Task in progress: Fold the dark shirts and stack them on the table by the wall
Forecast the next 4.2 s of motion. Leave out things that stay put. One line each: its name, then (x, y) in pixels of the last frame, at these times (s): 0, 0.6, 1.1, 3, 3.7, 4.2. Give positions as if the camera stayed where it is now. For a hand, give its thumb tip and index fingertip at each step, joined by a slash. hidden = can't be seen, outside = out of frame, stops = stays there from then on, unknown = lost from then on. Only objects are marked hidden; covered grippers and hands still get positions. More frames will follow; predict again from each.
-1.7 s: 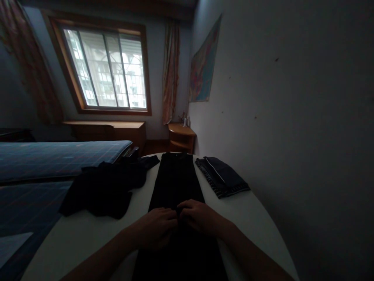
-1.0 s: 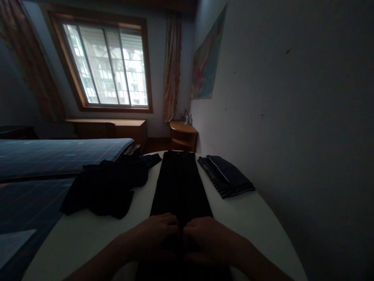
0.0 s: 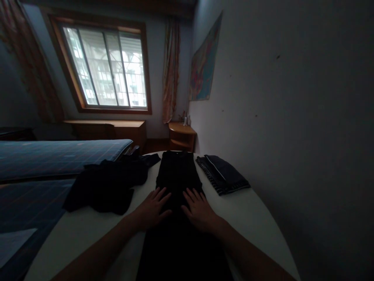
left hand: (171, 212)/(171, 195) outside (172, 279)/(175, 280) outside/(175, 278) (170, 162)/(172, 162) (166, 171)/(166, 168)
right hand: (181, 206)/(183, 192) (185, 240)/(182, 230) outside/(195, 269) outside (196, 168)/(190, 168) (189, 176)/(185, 170)

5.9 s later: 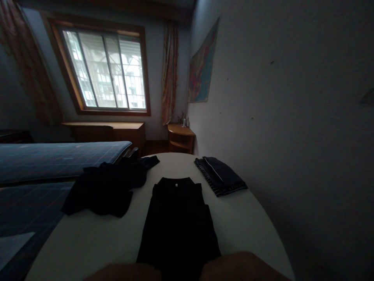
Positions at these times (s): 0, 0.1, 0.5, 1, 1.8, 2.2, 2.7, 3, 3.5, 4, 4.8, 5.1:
black collared shirt: hidden (179, 222) (179, 227) (179, 226) (179, 219) (178, 216) (179, 219) (179, 219) (179, 220) (178, 205) (177, 190) (177, 190)

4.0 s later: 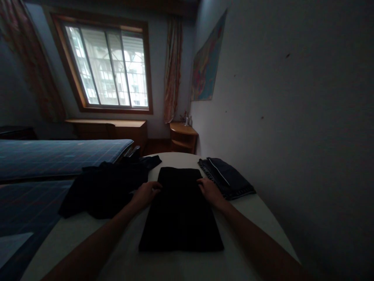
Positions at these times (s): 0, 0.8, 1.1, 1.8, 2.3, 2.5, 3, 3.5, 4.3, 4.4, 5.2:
black collared shirt: (181, 209) (180, 194) (180, 194) (180, 194) (180, 195) (180, 195) (180, 193) (179, 193) (181, 228) (182, 233) (183, 237)
left hand: (159, 191)/(161, 188) (157, 207)/(156, 204) (153, 220)/(155, 207) (152, 220)/(152, 216) (152, 216)/(149, 217) (153, 232)/(159, 219) (156, 215)/(159, 212) (153, 222)/(169, 211) (145, 275)/(156, 274) outside (166, 214)/(171, 199)
right hand: (200, 185)/(196, 182) (203, 202)/(200, 196) (209, 226)/(202, 205) (208, 221)/(202, 210) (208, 221)/(208, 215) (202, 233)/(195, 216) (190, 224)/(182, 209) (201, 217)/(186, 207) (223, 274)/(211, 266) outside (197, 216)/(194, 203)

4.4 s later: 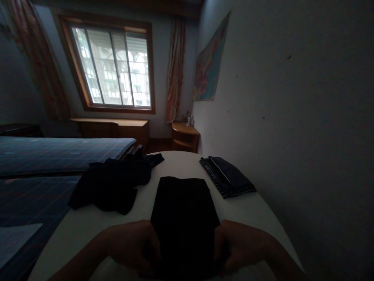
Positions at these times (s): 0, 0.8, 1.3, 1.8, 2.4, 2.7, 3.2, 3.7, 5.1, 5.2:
black collared shirt: (185, 225) (185, 230) (185, 225) (185, 221) (186, 218) (186, 228) (186, 229) (184, 229) (185, 231) (185, 234)
left hand: (149, 275)/(160, 273) (169, 208)/(173, 195) (173, 193)/(175, 181) (171, 182)/(173, 175) (168, 182)/(171, 175) (157, 217)/(171, 211) (160, 243)/(172, 242) (161, 257)/(174, 240) (159, 201)/(160, 192) (160, 200)/(161, 192)
right hand: (227, 275)/(216, 271) (198, 210)/(196, 198) (194, 192)/(194, 183) (195, 183)/(192, 173) (204, 185)/(197, 177) (212, 216)/(200, 209) (218, 250)/(203, 241) (214, 265)/(207, 246) (204, 205)/(200, 201) (206, 205)/(204, 205)

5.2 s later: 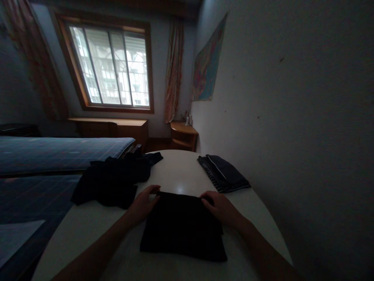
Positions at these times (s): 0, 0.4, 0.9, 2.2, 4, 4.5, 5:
black collared shirt: (183, 226) (190, 226) (193, 222) (190, 215) hidden (226, 168) (226, 168)
left hand: (159, 195)/(160, 188) (179, 272)/(193, 255) (165, 213)/(177, 209) (172, 210)/(173, 187) (205, 175)/(204, 163) (147, 170)/(145, 160) (131, 163)/(130, 160)
right hand: (203, 200)/(201, 200) (201, 202)/(199, 201) (206, 207)/(206, 204) (204, 205)/(200, 190) unknown

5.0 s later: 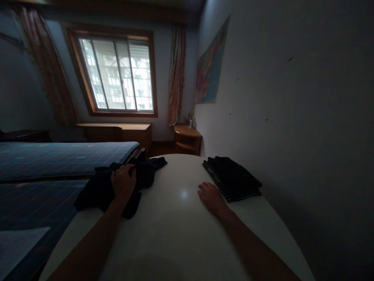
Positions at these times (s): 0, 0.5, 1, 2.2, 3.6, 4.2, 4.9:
navy shirt: (108, 193) (132, 192) (141, 191) (150, 208) (166, 213) (182, 211) (187, 210)
black garment: (133, 172) (125, 172) (126, 170) (138, 169) (141, 177) (130, 182) (131, 190)
left hand: (134, 169)/(134, 166) (172, 193)/(175, 191) (140, 180)/(140, 178) (150, 177)/(153, 178) (154, 181)/(157, 187) (117, 156)/(116, 152) (129, 192)/(133, 178)
right hand: (199, 191)/(199, 187) (192, 197)/(188, 188) (191, 199)/(186, 191) (173, 219)/(170, 197) (188, 205)/(187, 182) (221, 178)/(216, 171) (195, 212)/(195, 186)

